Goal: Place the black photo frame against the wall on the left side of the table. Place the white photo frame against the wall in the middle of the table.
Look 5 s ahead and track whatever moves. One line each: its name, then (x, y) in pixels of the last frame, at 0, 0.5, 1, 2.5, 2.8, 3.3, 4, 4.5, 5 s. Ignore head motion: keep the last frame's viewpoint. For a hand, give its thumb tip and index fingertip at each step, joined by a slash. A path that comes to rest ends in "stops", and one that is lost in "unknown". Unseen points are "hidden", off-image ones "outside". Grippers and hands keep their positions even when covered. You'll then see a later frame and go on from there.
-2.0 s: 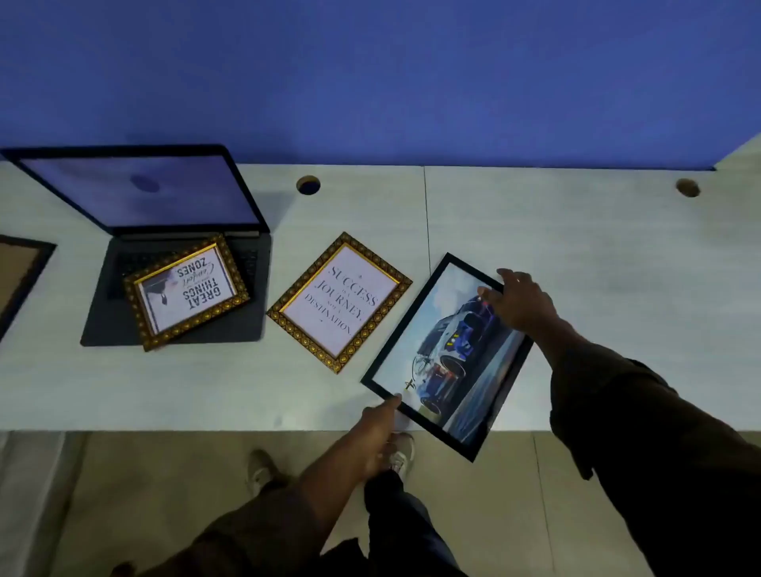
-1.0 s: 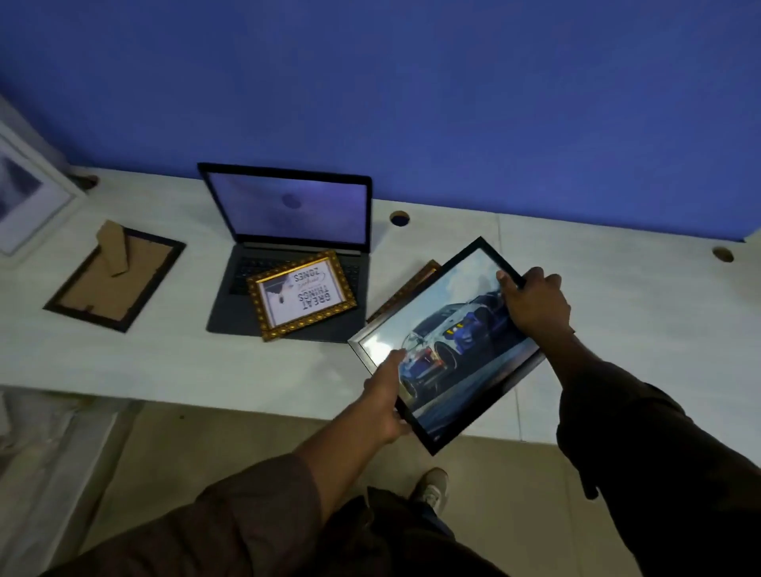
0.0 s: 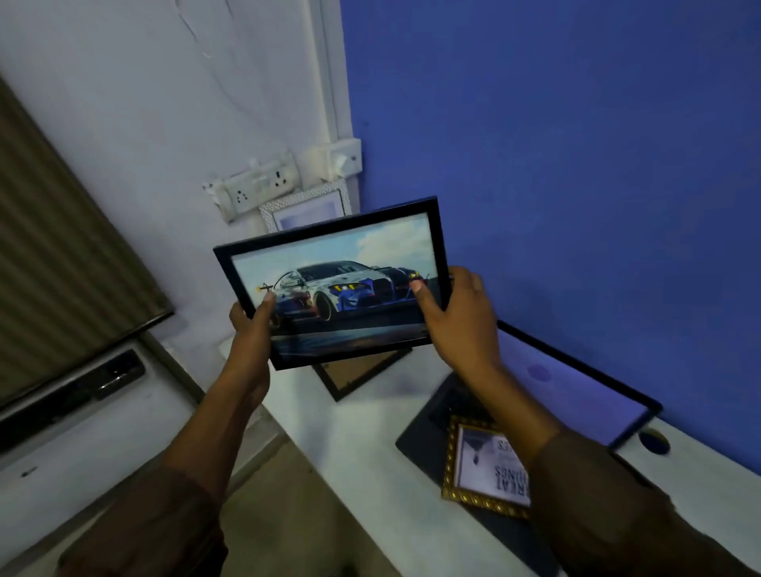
black-framed car picture: (342, 289) (405, 250) (454, 303) (449, 282) (469, 279) stops
white patterned photo frame: (308, 209) (308, 209) (308, 209) (308, 209) (308, 209) (308, 229) (314, 214) (349, 279) (442, 405)
left hand: (269, 294)/(254, 294) (341, 220)/(337, 223) (406, 244)/(398, 248) (354, 267)/(332, 273) (302, 259)/(286, 265) (291, 266)/(290, 265) (288, 232)/(294, 231) (300, 262)/(311, 262) (385, 362)/(385, 382)
right hand: (419, 281)/(439, 273) (442, 228)/(458, 237) (475, 278)/(486, 292) (452, 260)/(482, 244) (389, 246)/(411, 231) (346, 233)/(361, 221) (358, 218)/(362, 200) (409, 260)/(413, 243) (534, 395)/(538, 383)

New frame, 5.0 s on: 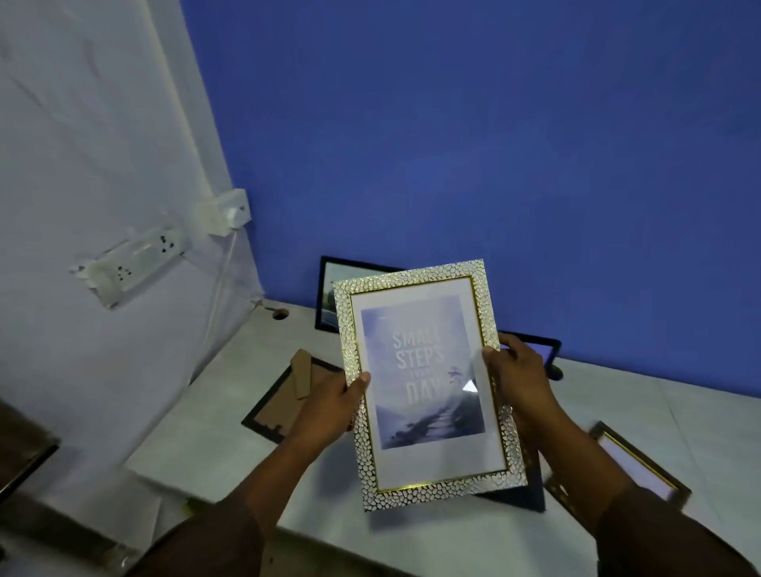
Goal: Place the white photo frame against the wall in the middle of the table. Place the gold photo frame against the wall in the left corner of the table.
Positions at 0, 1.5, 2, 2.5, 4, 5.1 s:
white patterned photo frame: (427, 383) (640, 302) (629, 301) (629, 305) (629, 305) hidden
gold "Success" photo frame: (621, 476) (621, 476) (621, 476) (621, 476) (606, 445) (317, 401)
left hand: (364, 371)/(367, 391) (587, 309)/(577, 316) (584, 301)/(571, 310) (594, 363)/(564, 359) (588, 416)/(590, 420) (267, 409)/(274, 405)
right hand: (485, 344)/(481, 335) (687, 309)/(682, 309) (668, 318)/(664, 322) (659, 401)/(670, 401) (645, 446)/(638, 452) (359, 379)/(350, 370)

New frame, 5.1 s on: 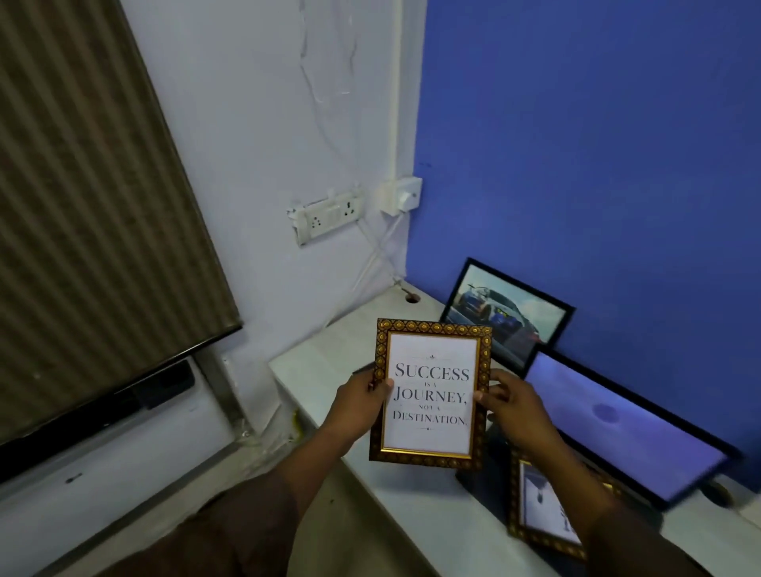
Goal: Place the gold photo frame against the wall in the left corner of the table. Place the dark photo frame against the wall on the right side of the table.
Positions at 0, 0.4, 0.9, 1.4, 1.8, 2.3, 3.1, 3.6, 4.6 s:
gold "Success" photo frame: (430, 393) (407, 356) (400, 323) (379, 294) (368, 289) stops
dark "Stay Focused" photo frame: (410, 382) (410, 382) (410, 382) (410, 382) (410, 382) (410, 382) (410, 382) (404, 387) (394, 389)
left hand: (389, 376)/(394, 377) (375, 346)/(371, 362) (373, 315)/(372, 328) (353, 298)/(355, 302) (347, 288)/(347, 298) (341, 294)/(343, 295) (368, 371)/(370, 359) (385, 352)/(378, 355) (376, 353)/(371, 357)
right hand: (476, 394)/(471, 381) (444, 342)/(441, 333) (432, 307)/(430, 302) (401, 277)/(401, 272) (392, 277)/(394, 274) (384, 280)/(390, 276) (431, 346)/(448, 345) (429, 371)/(448, 378) (419, 376)/(431, 393)

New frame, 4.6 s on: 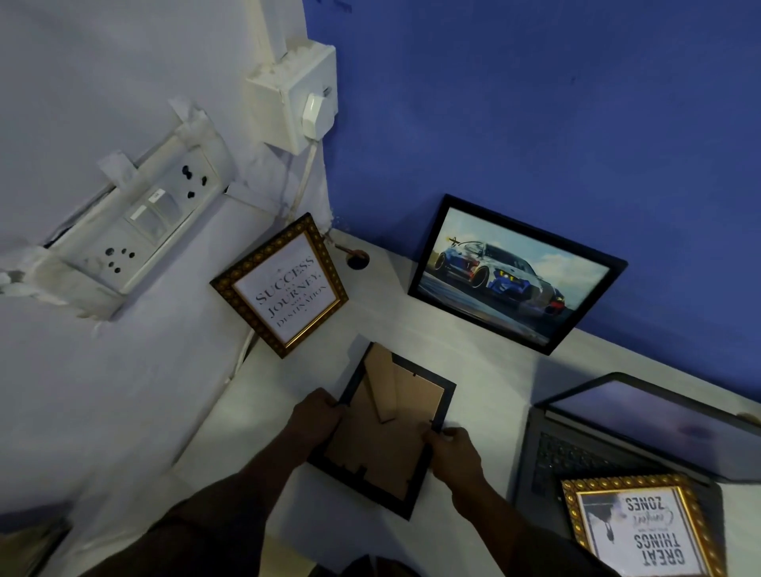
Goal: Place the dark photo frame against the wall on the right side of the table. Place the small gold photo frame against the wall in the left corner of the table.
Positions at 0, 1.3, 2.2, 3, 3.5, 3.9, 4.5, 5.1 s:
dark "Stay Focused" photo frame: (383, 429) (488, 471) outside outside outside outside outside outside
left hand: (346, 405)/(339, 408) (519, 530)/(510, 512) outside outside outside outside outside outside
right hand: (422, 423)/(438, 427) (629, 553)/(620, 534) outside outside outside outside outside outside

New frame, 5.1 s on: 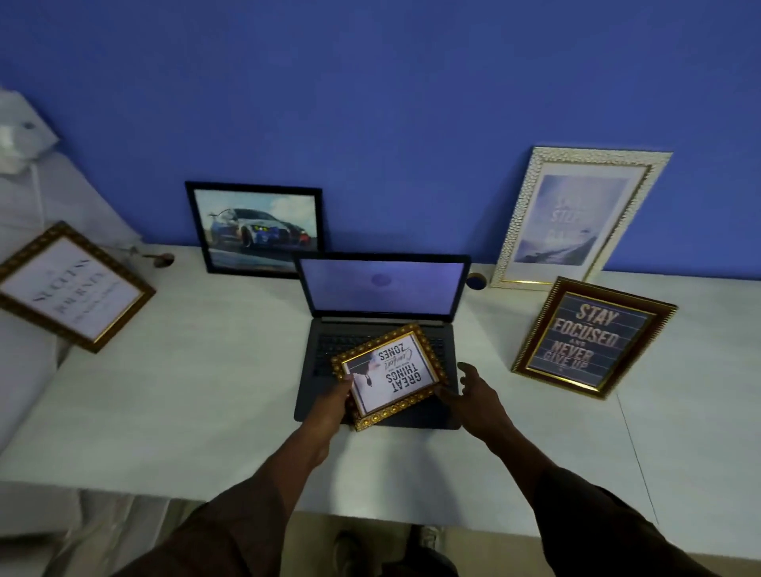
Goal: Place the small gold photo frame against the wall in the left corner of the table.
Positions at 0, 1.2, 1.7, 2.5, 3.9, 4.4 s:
small gold "Great Things" photo frame: (390, 376) (337, 406) (212, 394) (201, 347) (173, 322) (159, 325)
left hand: (352, 378)/(361, 390) (318, 365)/(314, 368) (135, 401)/(153, 391) (97, 361)/(176, 357) (118, 332)/(151, 333) (101, 383)/(128, 391)
right hand: (438, 386)/(458, 366) (308, 352)/(313, 356) (261, 347)/(259, 359) (238, 304)/(230, 321) (198, 324)/(218, 308) (215, 340)/(245, 311)

